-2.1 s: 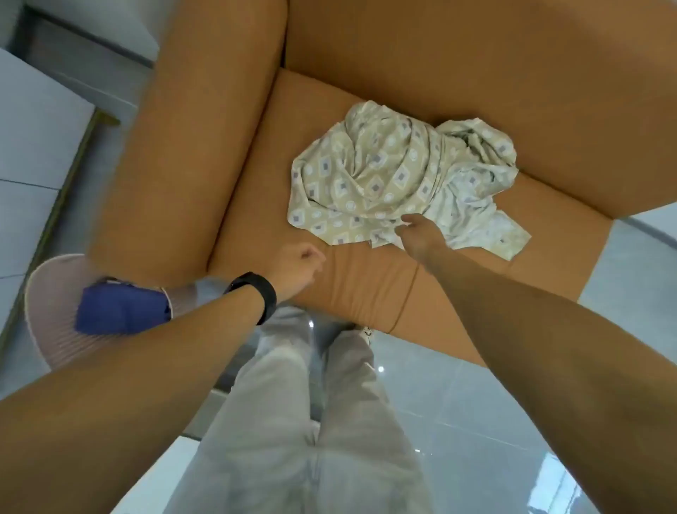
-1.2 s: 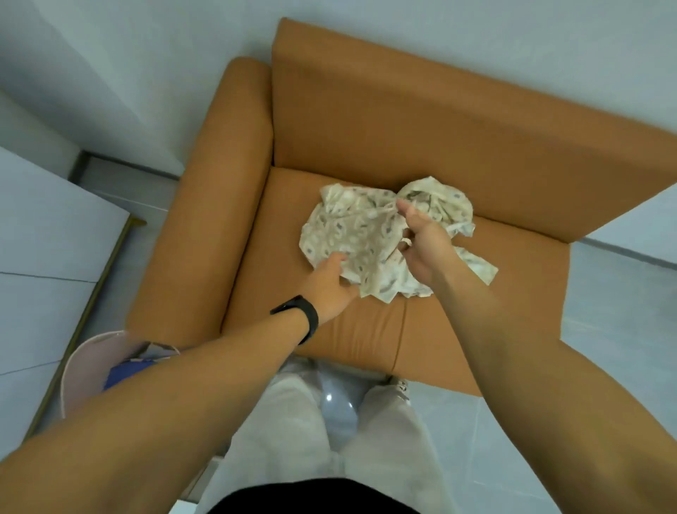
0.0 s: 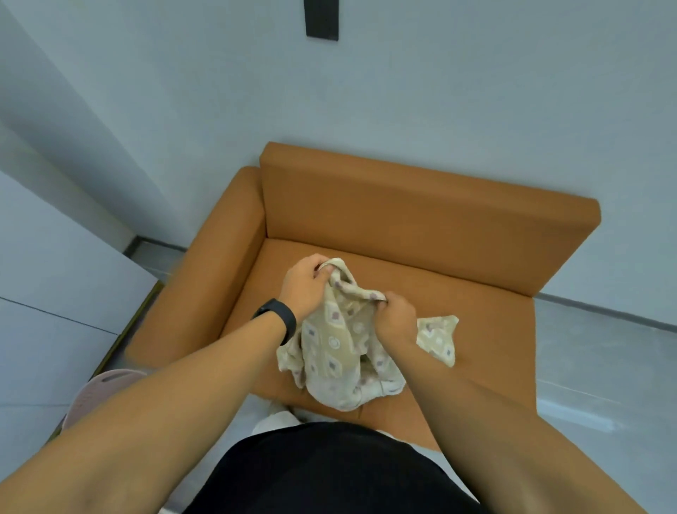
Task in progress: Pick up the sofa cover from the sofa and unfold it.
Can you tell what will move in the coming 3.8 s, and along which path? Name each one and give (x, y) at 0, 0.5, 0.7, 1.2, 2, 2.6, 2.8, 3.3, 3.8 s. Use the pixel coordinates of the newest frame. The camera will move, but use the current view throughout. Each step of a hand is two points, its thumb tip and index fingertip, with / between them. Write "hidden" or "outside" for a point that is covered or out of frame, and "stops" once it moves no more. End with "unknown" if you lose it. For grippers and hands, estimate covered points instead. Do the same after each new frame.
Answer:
beige patterned sofa cover: (344, 339) (358, 291) (376, 257) (373, 310) (384, 320) (385, 309) (387, 315) (391, 318) (399, 301)
left hand: (329, 265)/(334, 271) (346, 272)/(342, 238) (369, 221)/(362, 190) (361, 255)/(357, 280) (377, 243)/(376, 229) (355, 246)/(362, 214) (364, 242)/(361, 207) (379, 221)/(370, 242) (363, 188)/(355, 212)
right hand: (385, 300)/(378, 311) (402, 138)/(390, 150) (427, 78)/(411, 91) (388, 211)/(404, 241) (395, 266)/(403, 240) (439, 226)/(428, 222) (424, 233)/(414, 221) (442, 257)/(431, 237) (475, 241)/(460, 235)

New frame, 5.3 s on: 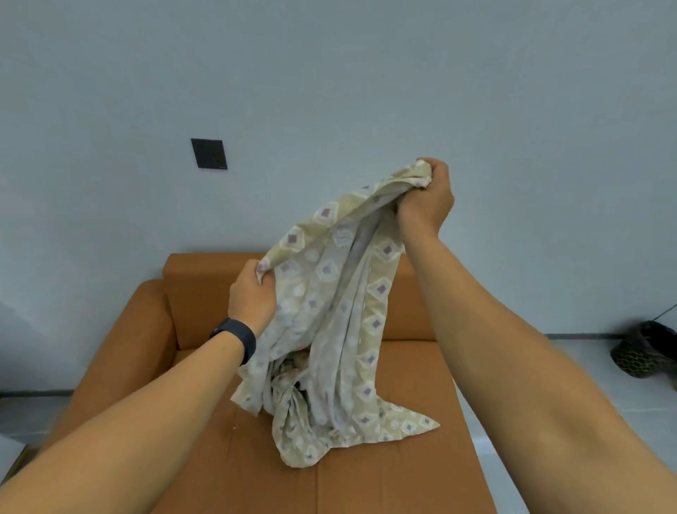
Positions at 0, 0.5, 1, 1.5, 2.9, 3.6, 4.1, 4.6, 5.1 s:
beige patterned sofa cover: (330, 323) (338, 390) (334, 380) (325, 393) (327, 371) (317, 383) (329, 352) (324, 402) (316, 390)
left hand: (266, 266)/(268, 282) (319, 349)/(304, 304) (284, 292)/(296, 294) (327, 299)/(312, 303) (323, 301)/(310, 260) (305, 281)/(310, 295) (283, 268)/(277, 288) (323, 318)/(326, 319) (276, 300)/(281, 306)
right hand: (423, 185)/(417, 164) (350, 331)/(346, 331) (418, 360)/(405, 361) (335, 357)/(345, 341) (389, 286)/(377, 289) (374, 335)/(371, 345) (395, 231)/(383, 241) (328, 314)/(339, 329) (385, 355)/(383, 359)

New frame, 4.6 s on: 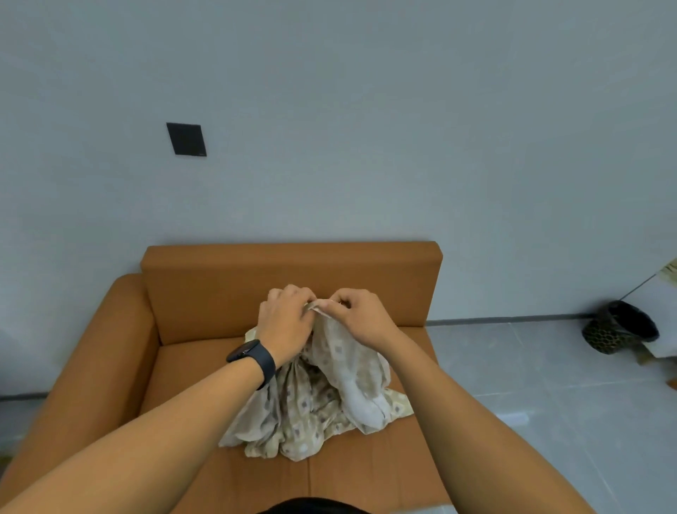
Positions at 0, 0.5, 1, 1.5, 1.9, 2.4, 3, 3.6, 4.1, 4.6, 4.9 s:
beige patterned sofa cover: (317, 390) (308, 379) (319, 380) (302, 379) (295, 378) (289, 378) (239, 405) (241, 249) (255, 318) (251, 292) (257, 325)
left hand: (314, 306)/(317, 307) (265, 289)/(270, 295) (246, 352)/(258, 349) (211, 325)/(217, 331) (205, 301)/(204, 297) (258, 291)/(247, 288) (142, 331)/(141, 314) (174, 96)/(197, 72) (193, 205)/(211, 196) (132, 154)/(144, 154) (240, 204)/(238, 211)
right hand: (319, 302)/(330, 317) (375, 341)/(374, 345) (393, 304)/(389, 307) (355, 381)/(368, 385) (388, 394)/(386, 400) (288, 350)/(292, 357) (226, 357)/(235, 344) (330, 56)/(323, 30) (303, 267)/(311, 263) (315, 168)/(307, 168) (264, 207)/(252, 210)

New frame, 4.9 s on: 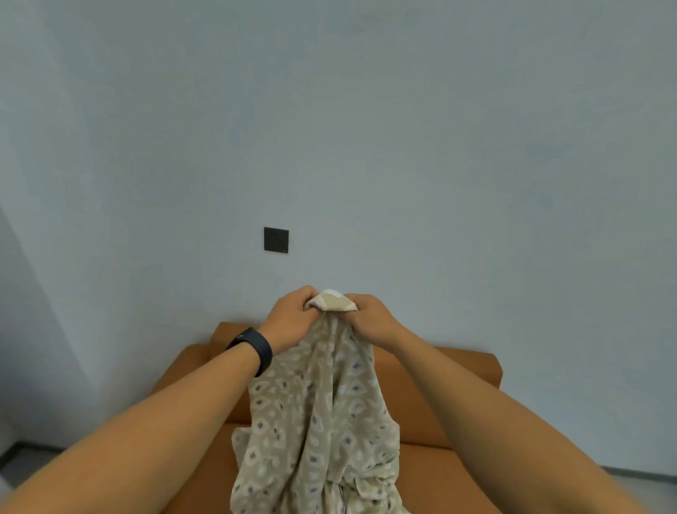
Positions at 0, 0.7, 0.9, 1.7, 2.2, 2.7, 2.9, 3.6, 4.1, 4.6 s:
beige patterned sofa cover: (320, 419) (301, 403) (311, 374) (332, 495) (325, 474) (319, 479) (312, 490) outside (302, 513) outside
left hand: (323, 305)/(320, 310) (289, 262)/(284, 280) (283, 274)/(274, 293) (341, 442)/(343, 420) (285, 485)/(278, 490) outside outside outside/(302, 496) (271, 487)/(287, 493) (330, 503)/(325, 500)
right hand: (340, 309)/(330, 309) (371, 351)/(367, 355) (419, 249)/(408, 241) (330, 432)/(346, 449) outside outside outside (301, 499)/(288, 490) (358, 498)/(377, 501) (331, 484)/(319, 476)

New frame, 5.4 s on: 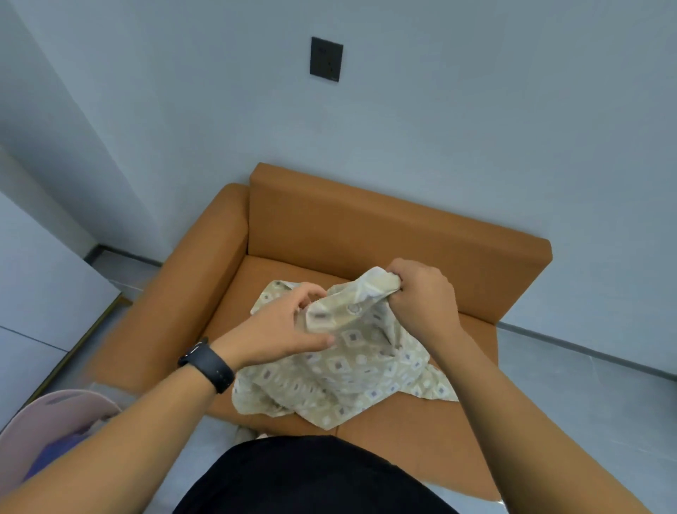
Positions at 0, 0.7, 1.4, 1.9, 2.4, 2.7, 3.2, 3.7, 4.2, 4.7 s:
beige patterned sofa cover: (338, 355) (345, 354) (343, 370) (340, 353) (349, 367) (359, 361) (377, 357) (398, 368) (454, 386) (546, 397)
left hand: (338, 341)/(333, 304) (344, 315)/(348, 310) (368, 345)/(374, 318) (322, 294)/(323, 302) (389, 351)/(388, 297) (390, 319)/(394, 325) (362, 336)/(376, 339) (412, 362)/(417, 363) (528, 351)/(530, 356) outside
right hand: (398, 285)/(392, 287) (388, 323)/(402, 329) (377, 320)/(389, 334) (429, 333)/(442, 337) (415, 314)/(426, 313) (430, 344)/(453, 348) (555, 342)/(553, 345) outside outside outside

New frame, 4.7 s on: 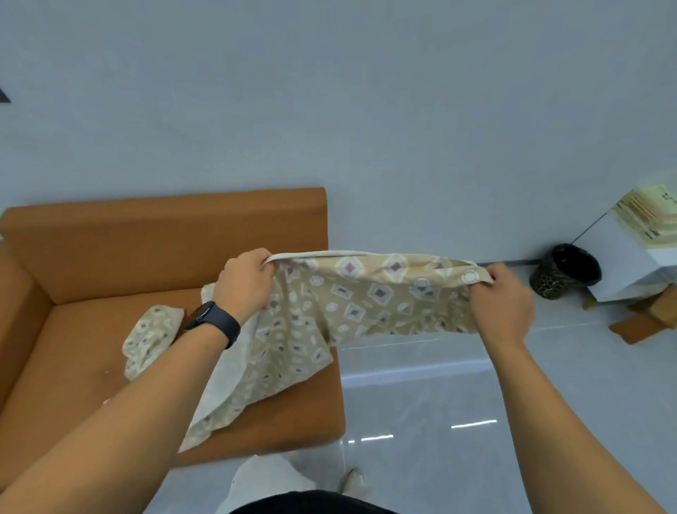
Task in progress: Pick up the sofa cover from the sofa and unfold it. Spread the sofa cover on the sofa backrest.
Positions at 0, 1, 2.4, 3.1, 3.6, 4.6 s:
beige patterned sofa cover: (291, 329) (272, 292) (236, 272) stops
left hand: (271, 258)/(276, 274) (269, 217)/(248, 188) (230, 260)/(228, 253) (156, 345)/(161, 334) (106, 361)/(116, 353) outside
right hand: (485, 279)/(482, 282) (298, 153)/(304, 159) (275, 216)/(270, 215) (177, 307)/(172, 306) (119, 335)/(120, 341) outside

